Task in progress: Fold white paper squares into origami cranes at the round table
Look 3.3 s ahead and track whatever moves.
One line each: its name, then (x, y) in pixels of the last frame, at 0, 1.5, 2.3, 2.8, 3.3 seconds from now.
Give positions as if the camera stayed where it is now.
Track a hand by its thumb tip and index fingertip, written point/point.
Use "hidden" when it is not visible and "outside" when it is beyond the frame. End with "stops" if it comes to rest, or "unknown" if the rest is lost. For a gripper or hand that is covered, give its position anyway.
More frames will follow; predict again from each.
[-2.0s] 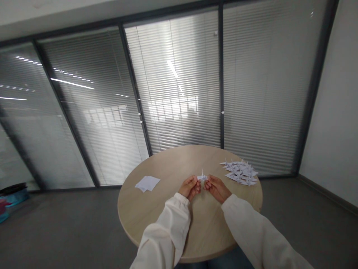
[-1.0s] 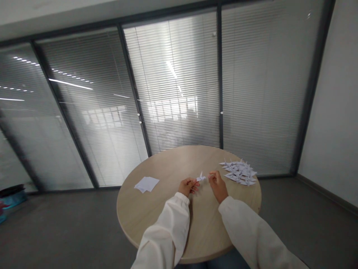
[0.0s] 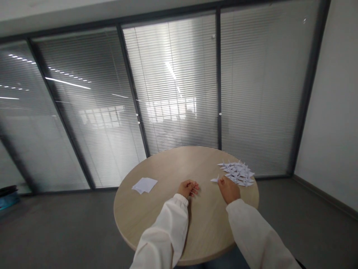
white origami crane: (216, 180) (231, 183) stops
left hand: (197, 181)/(197, 185) (191, 191)/(185, 182) stops
right hand: (220, 180)/(221, 184) (193, 191)/(192, 183) unknown

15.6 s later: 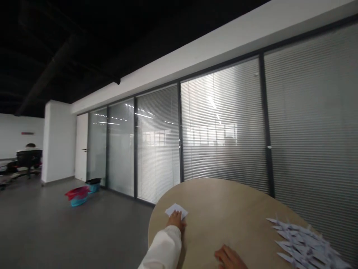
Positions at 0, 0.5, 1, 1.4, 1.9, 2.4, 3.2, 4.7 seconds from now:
left hand: (183, 225)/(181, 213) (183, 219)/(183, 219) (188, 220)/(188, 214) (214, 240)/(212, 226) stops

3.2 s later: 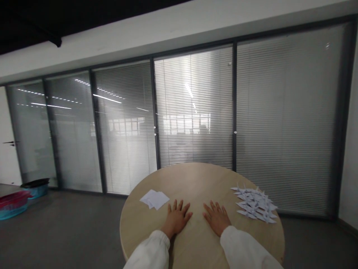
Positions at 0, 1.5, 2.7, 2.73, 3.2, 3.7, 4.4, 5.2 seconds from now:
white paper square: (158, 200) (158, 200) (160, 197) (162, 197) (181, 196) (200, 205) (200, 205) (202, 209)
right hand: (205, 214)/(205, 205) (205, 215)/(205, 205) (213, 208)/(208, 197) (213, 208)/(208, 197) (211, 207)/(207, 195) (208, 208)/(203, 206) (206, 209)/(206, 210) (207, 207)/(209, 209)

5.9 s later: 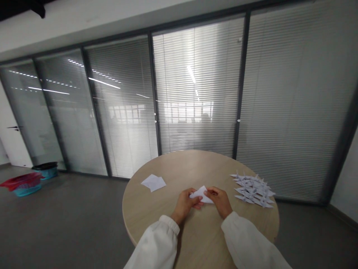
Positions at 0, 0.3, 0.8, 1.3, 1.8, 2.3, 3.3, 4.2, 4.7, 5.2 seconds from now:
left hand: (203, 197)/(199, 196) (203, 197)/(200, 196) (203, 197)/(200, 198) (203, 199)/(200, 200) (204, 198)/(200, 200) (201, 193)/(197, 196) (192, 184)/(196, 193) (201, 195)/(202, 198) (202, 196)/(205, 203) (204, 198)/(204, 204)

